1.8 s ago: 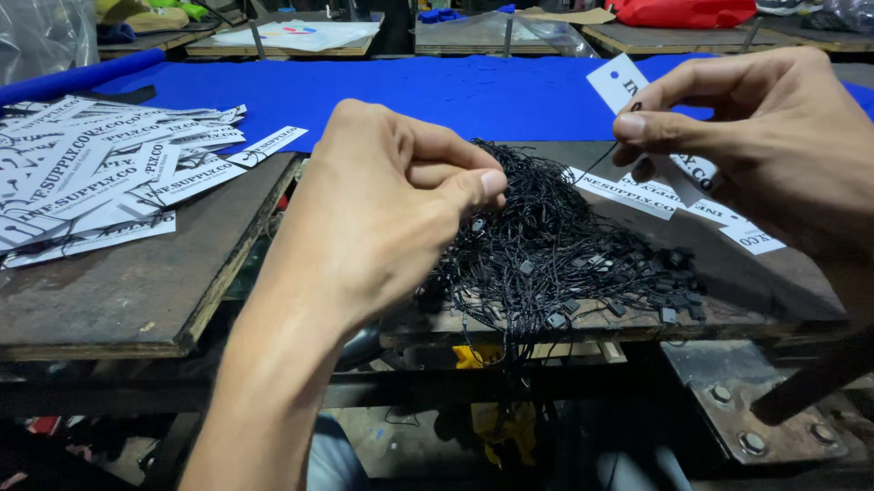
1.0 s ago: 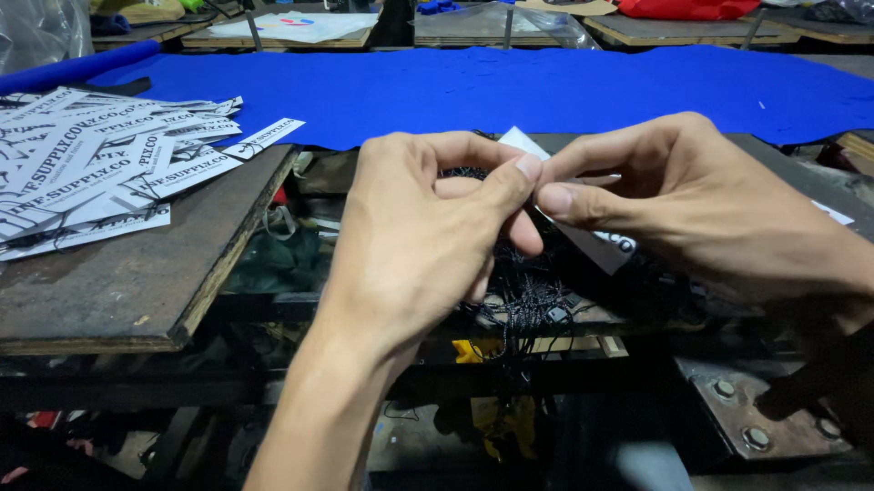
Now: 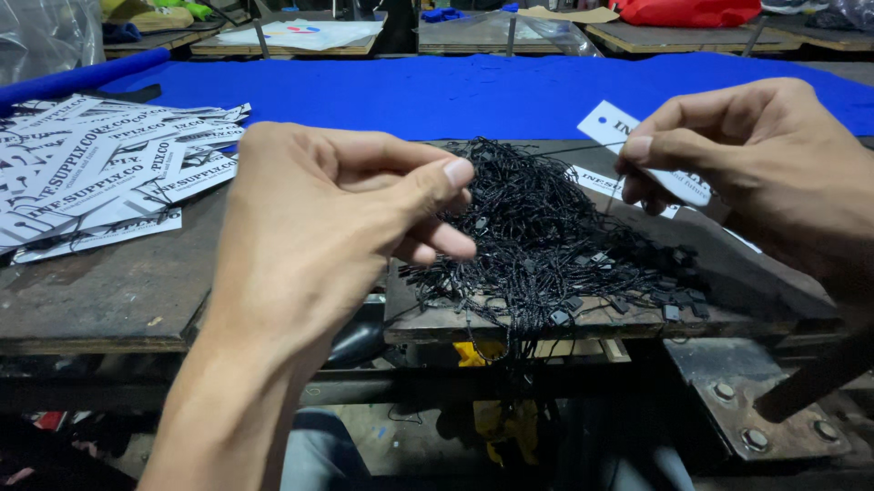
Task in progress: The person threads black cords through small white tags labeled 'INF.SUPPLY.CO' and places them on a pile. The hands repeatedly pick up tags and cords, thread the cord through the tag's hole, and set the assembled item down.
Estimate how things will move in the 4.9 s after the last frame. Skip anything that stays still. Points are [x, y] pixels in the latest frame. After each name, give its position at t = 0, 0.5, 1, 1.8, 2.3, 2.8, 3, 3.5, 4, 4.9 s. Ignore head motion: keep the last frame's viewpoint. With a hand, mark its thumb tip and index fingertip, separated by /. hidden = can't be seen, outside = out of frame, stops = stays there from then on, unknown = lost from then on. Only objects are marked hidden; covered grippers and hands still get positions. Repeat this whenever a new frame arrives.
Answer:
white INF.SUPPLY.CO tag: [645, 154] [632, 196] [672, 163] [663, 161] [614, 177] [592, 178] [589, 176] [580, 180] [579, 176] [590, 170]
black cord with fastener: [553, 153] [525, 158] [538, 155] [513, 153] [543, 194] [532, 190] [538, 189] [532, 194] [529, 190] [511, 160]
left hand: [467, 171]/[464, 170] [413, 87]/[413, 102] [443, 108]/[413, 70] [406, 106]/[381, 96] [519, 173]/[506, 137] [524, 181]/[536, 179] [530, 177]/[527, 163] [532, 173]/[528, 148] [519, 176]/[514, 126] [482, 139]/[486, 107]
right hand: [622, 143]/[624, 178] [629, 206]/[631, 232] [643, 179]/[643, 178] [652, 179]/[628, 157] [608, 175]/[588, 139] [581, 170]/[548, 171] [568, 175]/[541, 172] [557, 196]/[534, 174] [544, 191]/[528, 168] [592, 205]/[591, 165]

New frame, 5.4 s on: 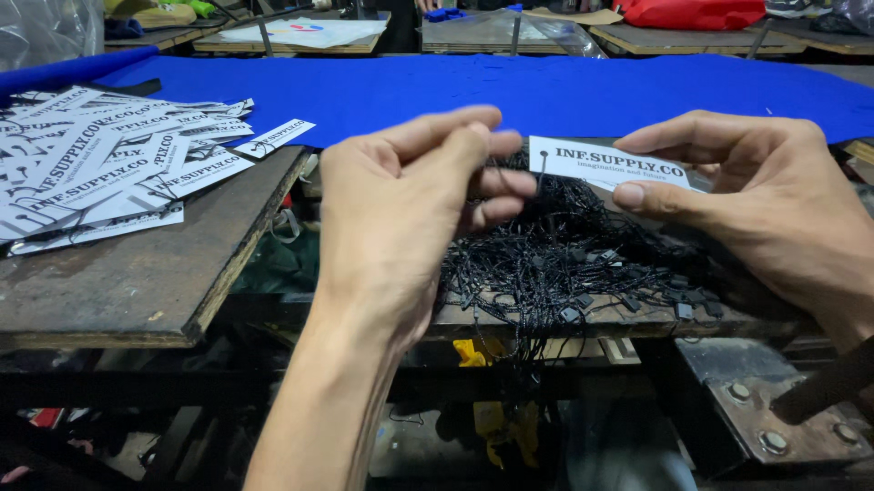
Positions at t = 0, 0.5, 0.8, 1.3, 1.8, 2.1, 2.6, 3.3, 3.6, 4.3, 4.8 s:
white INF.SUPPLY.CO tag: [609, 168] [617, 138] [620, 124] [611, 139] [593, 206] [598, 175] [604, 122] [587, 217] [579, 210] [584, 140] [462, 139]
black cord with fastener: [512, 181] [552, 156] [560, 166] [547, 167] [521, 233] [531, 209] [540, 145] [517, 234] [506, 222] [527, 133] [408, 142]
left hand: [497, 137]/[504, 115] [556, 191]/[549, 178] [554, 221]/[568, 224] [504, 204]/[510, 216] [501, 166]/[512, 199] [539, 180]/[543, 201] [531, 212]/[540, 230] [516, 193]/[507, 193] [464, 191]/[506, 201] [562, 192]/[493, 144] [426, 134]/[413, 84]
right hand: [612, 202]/[610, 159] [619, 174]/[627, 128] [621, 156]/[632, 119] [642, 172]/[621, 136] [604, 239]/[589, 193] [593, 213]/[592, 164] [613, 156]/[609, 122] [602, 247]/[584, 200] [584, 244]/[576, 190] [592, 175]/[594, 133] [610, 187]/[602, 122]

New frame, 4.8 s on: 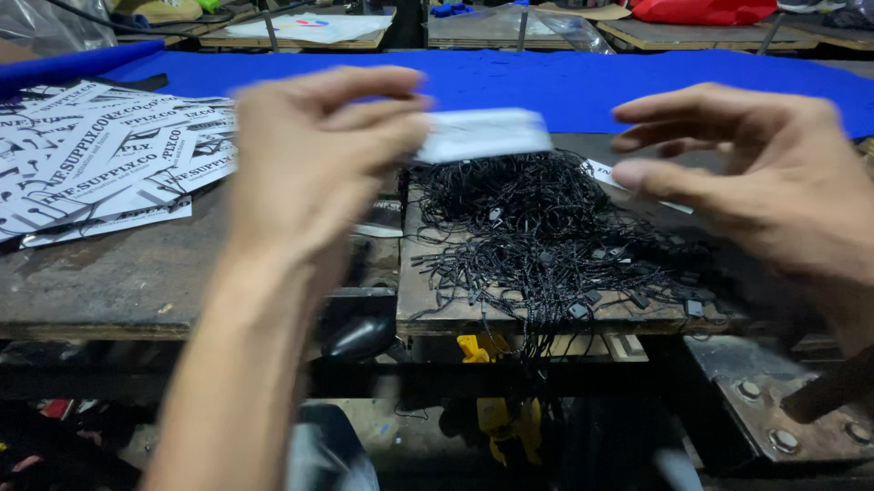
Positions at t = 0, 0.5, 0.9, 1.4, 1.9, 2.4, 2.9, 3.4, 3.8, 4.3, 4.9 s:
white INF.SUPPLY.CO tag: [475, 135] [133, 160] [136, 161] [145, 161] stops
white INF.SUPPLY.CO tag: [636, 185] [636, 185] [636, 185] [636, 185] [636, 185] [636, 185] [636, 185] [638, 185] [642, 188] [648, 186] [646, 157]
black cord with fastener: hidden hidden hidden hidden [567, 230] [637, 177] [630, 181] [567, 191] [560, 178] [566, 181] [585, 180]
left hand: [436, 130]/[423, 81] [97, 201]/[106, 161] [133, 165]/[162, 146] [429, 203]/[443, 174] [532, 181]/[543, 178] [611, 228]/[624, 180] [573, 219]/[573, 195] [560, 169]/[565, 159] [560, 129]/[572, 150] [569, 156]/[566, 139] [584, 154]/[580, 140]
right hand: [620, 185]/[612, 119] [736, 139]/[745, 125] [685, 186]/[683, 176] [588, 247]/[574, 237] [574, 215]/[570, 239] [663, 105]/[661, 114] [697, 142]/[694, 153] [641, 195]/[643, 185] [649, 195]/[650, 188] [656, 196]/[669, 204] [658, 171]/[661, 154]

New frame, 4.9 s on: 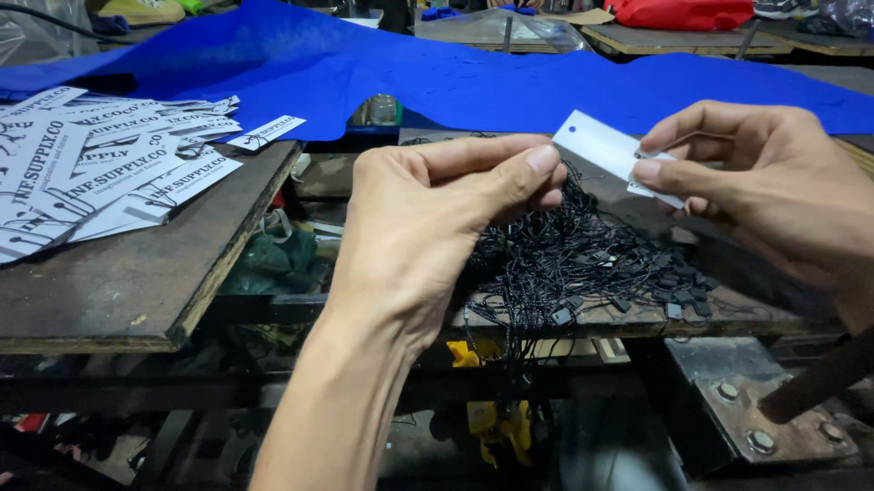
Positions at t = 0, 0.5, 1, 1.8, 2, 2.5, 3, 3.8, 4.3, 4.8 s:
white INF.SUPPLY.CO tag: [621, 161] [585, 145] [580, 142] [611, 144] [610, 150] [592, 178] [600, 177] [597, 171] [587, 174] [585, 183]
black cord with fastener: [560, 184] [578, 207] [582, 204] [565, 174] [531, 182] [519, 184] [528, 178] [542, 204] [530, 188] [526, 184]
left hand: [558, 159]/[556, 144] [580, 189]/[579, 205] [591, 180]/[569, 195] [527, 174]/[534, 143] [517, 172]/[470, 117] [501, 179]/[447, 82] [512, 148]/[429, 85] [557, 180]/[458, 90] [522, 168]/[466, 98] [514, 187]/[494, 120]
right hand: [636, 174]/[639, 157] [585, 183]/[569, 152] [577, 195]/[572, 146] [628, 176]/[612, 139] [644, 181]/[614, 133] [631, 196]/[593, 162] [623, 199]/[587, 169] [642, 185]/[599, 157] [636, 178]/[594, 164] [623, 197]/[588, 168]

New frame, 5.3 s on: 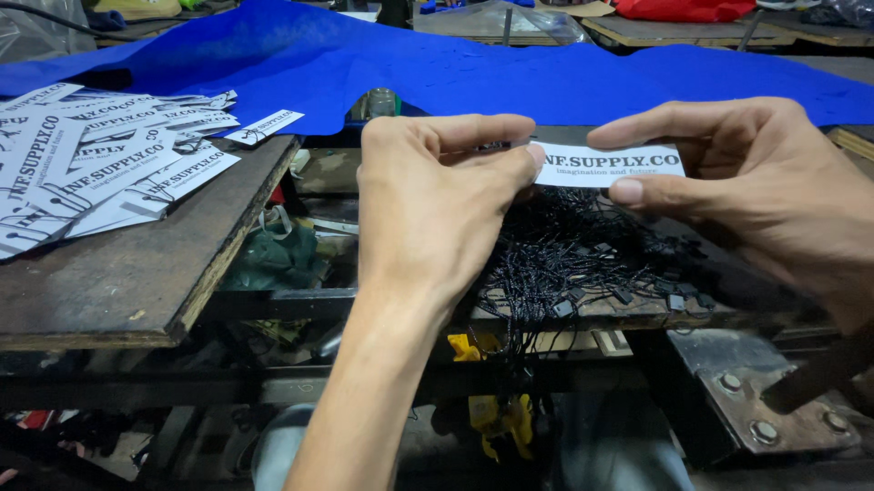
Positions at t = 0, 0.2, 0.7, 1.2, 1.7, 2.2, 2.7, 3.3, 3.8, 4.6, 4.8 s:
white INF.SUPPLY.CO tag: [602, 165] [596, 165] [607, 162] [592, 147] [588, 132] [586, 186] [580, 185] [555, 144] [565, 188] [555, 205] [550, 188]
black cord with fastener: [533, 164] [525, 155] [501, 134] [527, 150] [523, 161] [519, 206] [506, 214] [499, 160] [504, 207] [486, 224] [490, 209]
left hand: [544, 150]/[540, 128] [515, 140]/[533, 127] [483, 82]/[475, 53] [536, 174]/[536, 211] [523, 213]/[533, 238] [502, 183]/[508, 182] [494, 182]/[506, 211] [526, 211]/[527, 218] [487, 199]/[485, 184] [429, 191]/[470, 199] [475, 188]/[498, 191]
right hand: [609, 194]/[589, 150] [605, 195]/[585, 153] [622, 187]/[603, 153] [608, 181]/[591, 144] [611, 155]/[591, 136] [625, 200]/[587, 173] [589, 213]/[574, 179] [578, 175]/[564, 148] [600, 199]/[572, 175] [578, 236]/[563, 177] [565, 226]/[560, 165]

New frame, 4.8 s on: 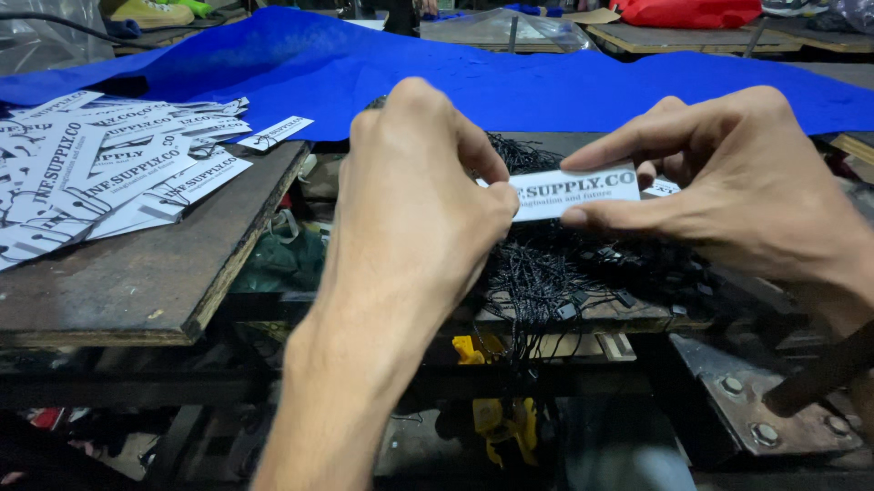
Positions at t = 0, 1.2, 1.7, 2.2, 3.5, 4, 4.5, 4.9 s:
white INF.SUPPLY.CO tag: [557, 192] [481, 130] [172, 161] [174, 181] stops
black cord with fastener: [503, 211] [414, 127] [116, 159] hidden [107, 186] stops
black cord with fastener: hidden hidden hidden hidden hidden [636, 224] [628, 223] [637, 200]
left hand: [485, 192]/[507, 195] [436, 145]/[407, 95] [133, 167]/[128, 162] [182, 153]/[190, 140] [570, 191]/[584, 186] [499, 195]/[511, 174] [639, 218]/[645, 189] [608, 204]/[634, 174]
right hand: [571, 229]/[567, 170] [581, 186]/[577, 115] [635, 157]/[642, 143] [648, 221]/[640, 229] [636, 178]/[623, 183] [650, 225]/[639, 225] [637, 215]/[637, 232] [658, 182]/[663, 193]

